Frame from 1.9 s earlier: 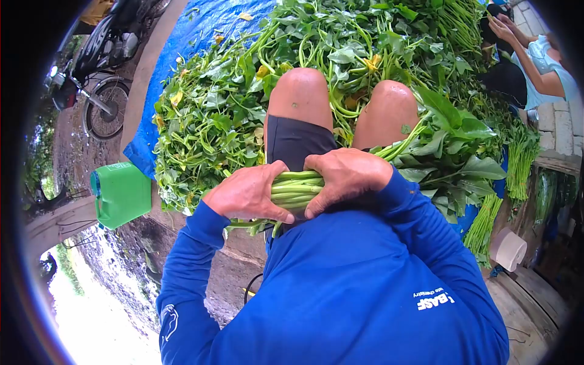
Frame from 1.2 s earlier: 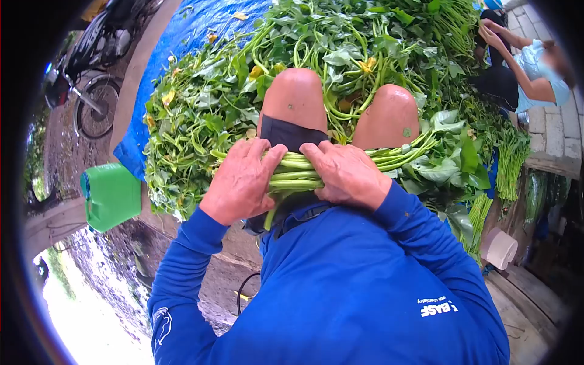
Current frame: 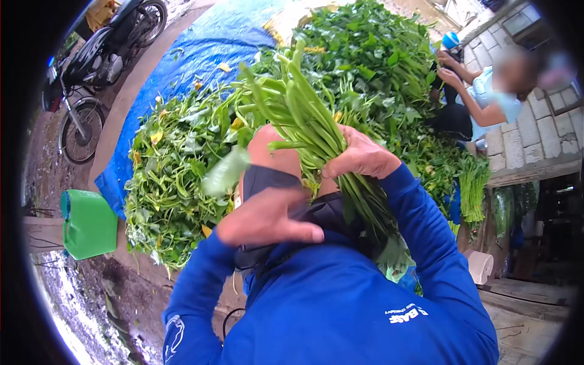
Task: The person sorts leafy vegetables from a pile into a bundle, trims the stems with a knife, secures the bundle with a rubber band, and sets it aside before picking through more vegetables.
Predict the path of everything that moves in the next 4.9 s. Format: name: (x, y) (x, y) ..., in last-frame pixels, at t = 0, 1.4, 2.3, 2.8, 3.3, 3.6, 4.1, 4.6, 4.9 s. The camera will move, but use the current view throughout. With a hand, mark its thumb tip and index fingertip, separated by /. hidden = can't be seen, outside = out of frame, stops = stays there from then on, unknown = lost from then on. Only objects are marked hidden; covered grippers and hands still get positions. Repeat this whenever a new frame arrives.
bundle of leafy green stems: (347, 169) (326, 232) (322, 222) (329, 222) (329, 211) (322, 206) (315, 206) (333, 194) (335, 196)
left hand: (318, 231)/(313, 198) (358, 233)/(357, 216) (349, 224)/(339, 202) (357, 225)/(355, 200) (351, 202)/(349, 184) (346, 192)/(343, 178) (340, 194)/(337, 179) (355, 189)/(351, 172) (354, 194)/(352, 177)
right hand: (325, 177)/(304, 140) (383, 223)/(384, 213) (395, 198)/(396, 186) (383, 195)/(390, 185) (364, 193)/(353, 192) (368, 193)/(361, 187) (349, 183)/(347, 182) (357, 144)/(360, 134) (358, 140)/(359, 118)

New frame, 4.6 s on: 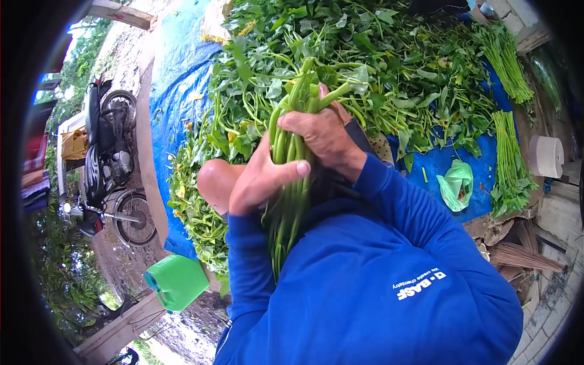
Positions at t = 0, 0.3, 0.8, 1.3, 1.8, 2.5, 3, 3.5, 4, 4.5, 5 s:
bundle of leafy green stems: (288, 187) (281, 194) (254, 201) (117, 253) (215, 270) (232, 231) (231, 247) (219, 261) (227, 242) (259, 206) (257, 202)
long knife with red-tipped handle: hidden hidden hidden hidden (405, 176) (394, 104) (229, 188) (230, 176) (378, 125) (414, 192) (414, 192)
left hand: (310, 167)/(309, 143) (305, 178)/(304, 153) (282, 172)/(266, 140) (71, 258)/(68, 241) (188, 247)/(188, 222) (233, 212)/(240, 194) (231, 220)/(232, 205) (210, 239)/(213, 212) (216, 224)/(228, 199) (260, 175)/(271, 154) (253, 157)/(264, 148)
right hand: (280, 121)/(282, 105) (264, 126)/(262, 95) (216, 136)/(225, 89) (407, 142)/(410, 146) (402, 177)/(409, 174) (399, 123)/(386, 109) (266, 184)/(242, 167) (259, 174)/(241, 160) (381, 134)/(385, 123) (402, 152)/(406, 152) (261, 133)/(270, 137)

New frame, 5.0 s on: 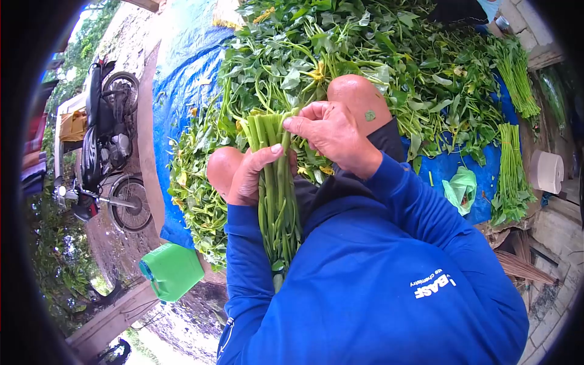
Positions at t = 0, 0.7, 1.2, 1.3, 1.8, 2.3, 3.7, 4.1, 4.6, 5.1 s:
bundle of leafy green stems: (276, 196) (274, 197) (263, 202) (257, 207) (214, 265) (319, 202) (362, 187) (338, 188) (344, 185) (334, 182)
left hand: (277, 149)/(286, 140) (266, 167)/(287, 146) (285, 181)/(268, 160) (275, 189)/(263, 164) (194, 257)/(194, 225) (332, 193)/(323, 159) (377, 185)/(372, 176) (356, 190)/(356, 175) (364, 192)/(366, 172) (342, 129)/(353, 115)
right hand: (288, 124)/(295, 129) (254, 148)/(241, 119) (222, 137)/(221, 110) (205, 149)/(207, 113) (380, 95)/(374, 94) (474, 196)/(472, 195) (478, 167)/(475, 161) (426, 155)/(418, 142) (371, 172)/(357, 143) (342, 145)/(338, 129)

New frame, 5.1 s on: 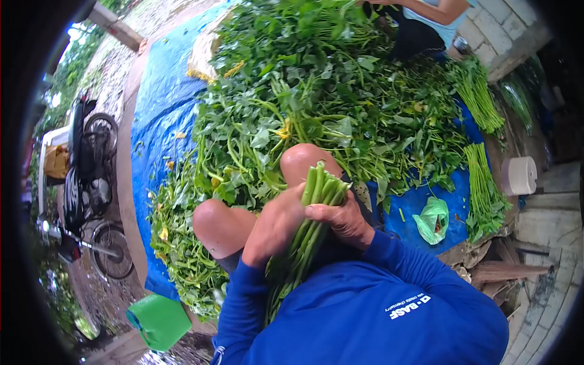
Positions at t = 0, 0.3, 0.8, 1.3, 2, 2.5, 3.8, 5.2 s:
bundle of leafy green stems: (304, 242) (309, 234) (321, 226) (331, 229) (310, 232) (309, 249) (272, 242) (191, 249)
blue rubber band: hidden hidden hidden (348, 166) (319, 221) (320, 237) (266, 209) hidden
left hand: (306, 198)/(317, 180) (289, 172)/(322, 184) (317, 183)/(307, 199) (318, 170)/(314, 202) (288, 199)/(303, 203) (313, 233)/(308, 204) (290, 249)/(274, 206) (174, 216)/(182, 175)
right hand: (309, 209)/(304, 193) (313, 213)/(305, 185) (335, 226)/(326, 194) (405, 191)/(372, 176) (357, 213)/(345, 217) (331, 209)/(315, 211) (252, 182)/(251, 167) (229, 182)/(234, 130)

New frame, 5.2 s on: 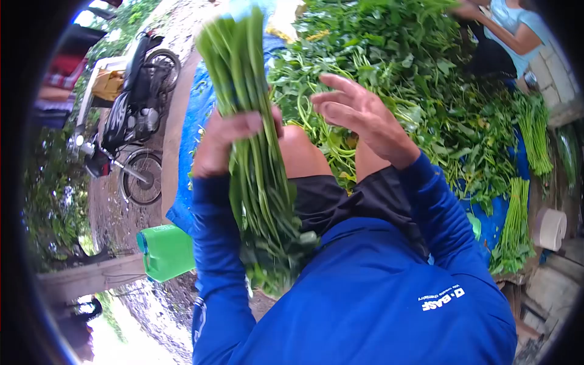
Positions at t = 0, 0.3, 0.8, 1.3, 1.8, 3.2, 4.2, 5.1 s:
bundle of leafy green stems: (255, 160) (262, 25) outside outside (358, 4) (353, 31) (331, 37) (535, 244)
blue rubber band: hidden hidden hidden outside outside outside hidden (575, 214)
right hand: (325, 103)/(327, 73) (194, 26)/outside outside outside outside (338, 9)/outside (393, 47)/outside (551, 233)/(569, 234)

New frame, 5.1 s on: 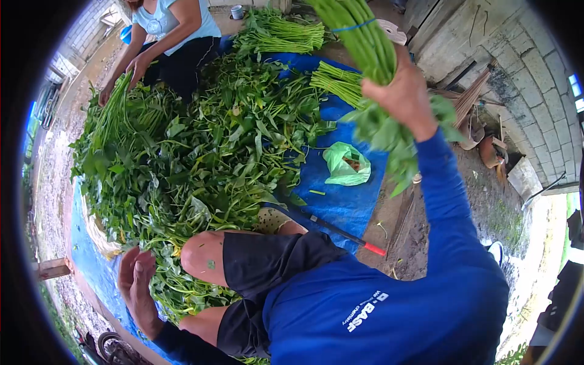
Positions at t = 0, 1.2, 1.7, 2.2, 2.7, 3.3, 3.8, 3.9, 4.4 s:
bundle of leafy green stems: (385, 78) (366, 84) stops
single leafy green stalk: hidden hidden (186, 251) (180, 245) (164, 288) (172, 321) (178, 334) (178, 343) (171, 334)
large green leaf: hidden hidden hidden hidden hidden (153, 306) (249, 359) outside hidden
left hand: (138, 262)/(135, 247) (150, 311)/(147, 301) (157, 318)/(154, 314) (164, 309)/(160, 306) (154, 302)/(165, 294) (164, 314)/(171, 309) (160, 337)/(163, 329) (160, 347)/(163, 340) (159, 332)/(166, 327)
right hand: (362, 82)/(378, 43) (220, 152)/(215, 134) (192, 251)/(195, 248) (183, 243)/(184, 241) (187, 292)/(183, 285) (201, 318)/(193, 316) (223, 338)/(211, 342) (233, 335)/(225, 338) (183, 237)/(187, 232)

